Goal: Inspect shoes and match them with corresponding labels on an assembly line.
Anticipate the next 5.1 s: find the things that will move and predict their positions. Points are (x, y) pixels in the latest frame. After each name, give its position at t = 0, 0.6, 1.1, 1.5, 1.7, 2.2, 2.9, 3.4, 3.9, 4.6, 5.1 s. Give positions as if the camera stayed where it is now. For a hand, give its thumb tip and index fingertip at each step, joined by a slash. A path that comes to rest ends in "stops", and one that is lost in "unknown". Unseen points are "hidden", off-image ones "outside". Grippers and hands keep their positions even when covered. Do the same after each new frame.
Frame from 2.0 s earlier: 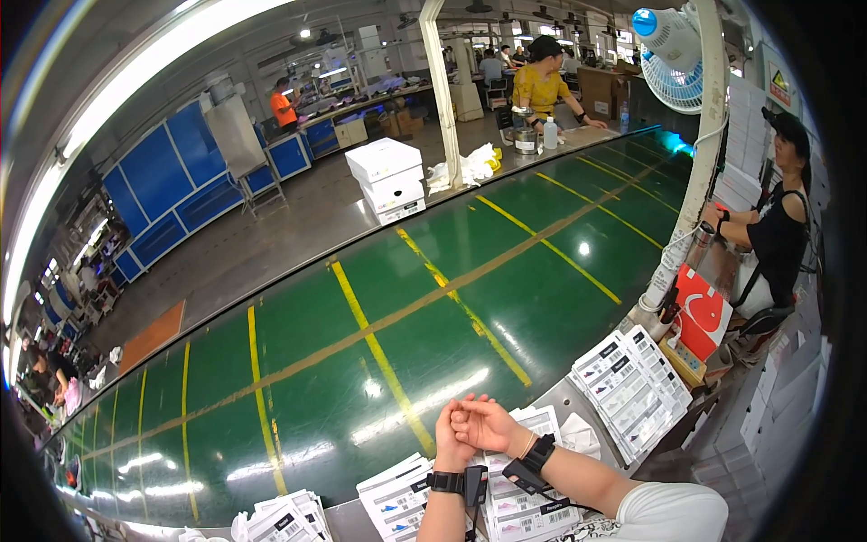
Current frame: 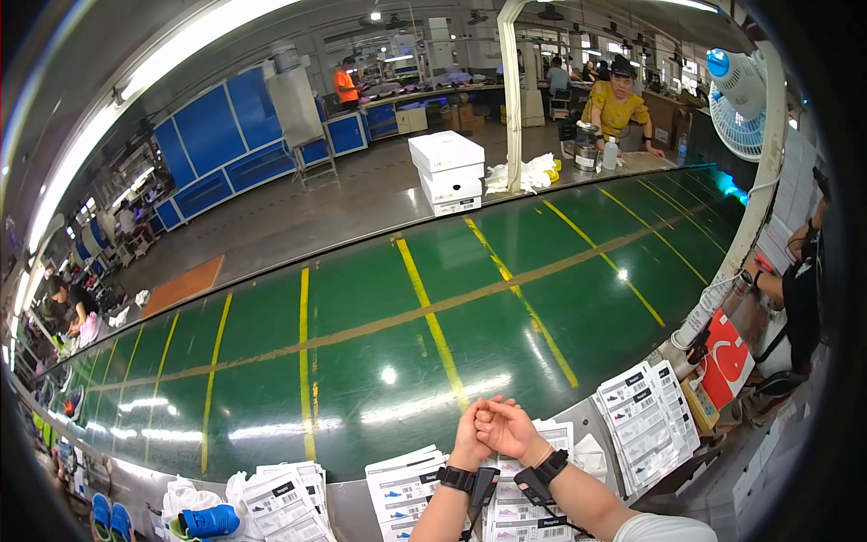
right hand: (493, 402)/(483, 408) (494, 401)/(484, 407) (498, 399)/(490, 405) (510, 392)/(495, 396) (508, 394)/(501, 396) (498, 396)/(493, 399) (498, 397)/(493, 399) (497, 397)/(492, 399) (497, 398)/(492, 400) stops

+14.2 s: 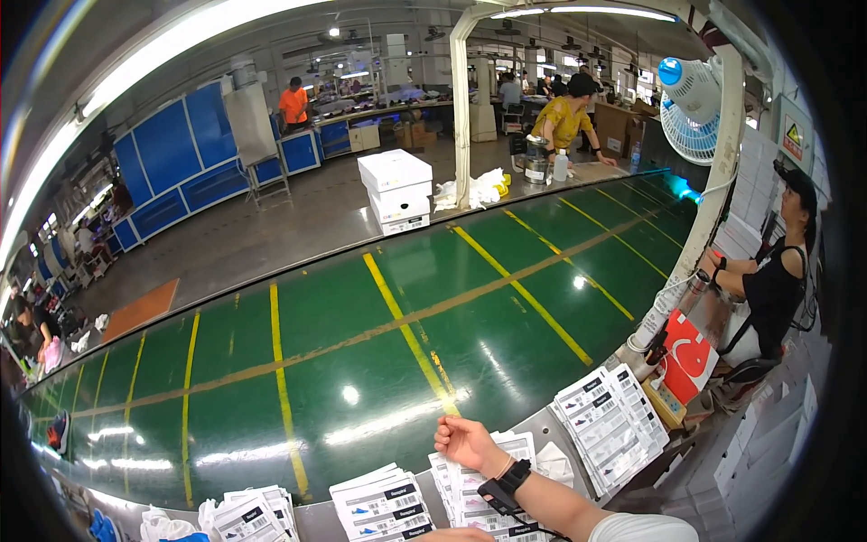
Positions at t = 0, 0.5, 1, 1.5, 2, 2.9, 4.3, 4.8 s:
left hand: outside outside outside outside (326, 420)/(328, 438) (384, 416)/(401, 422) (426, 432)/(437, 430) (419, 424)/(434, 424)
right hand: (449, 420)/(442, 422) (449, 420)/(442, 423) (447, 421)/(439, 424) (449, 421)/(444, 424) (448, 419)/(441, 423) (412, 408)/(406, 413) (456, 424)/(444, 427) (456, 420)/(435, 420)

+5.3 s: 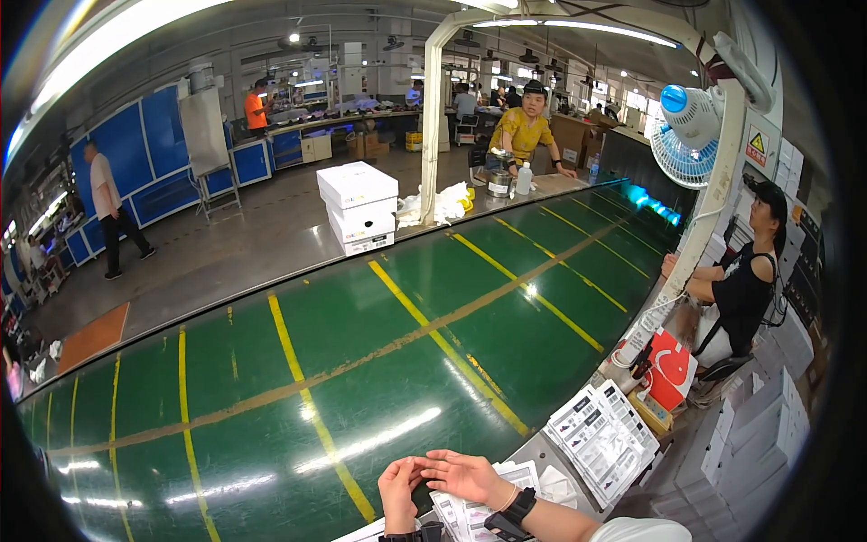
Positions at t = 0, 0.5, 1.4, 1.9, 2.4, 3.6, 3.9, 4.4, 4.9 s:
left hand: (407, 460)/(414, 461) (414, 460)/(419, 460) (411, 460)/(410, 463) (410, 461)/(407, 463) (412, 460)/(411, 464) (444, 456)/(447, 448) (434, 462)/(436, 455) stops
right hand: (450, 456)/(428, 456) (451, 455)/(428, 455) (448, 455)/(426, 456) (447, 455)/(426, 456) (450, 455)/(431, 457) (464, 439)/(449, 443) (456, 448)/(435, 452) (468, 445)/(445, 447) (466, 445)/(441, 448)

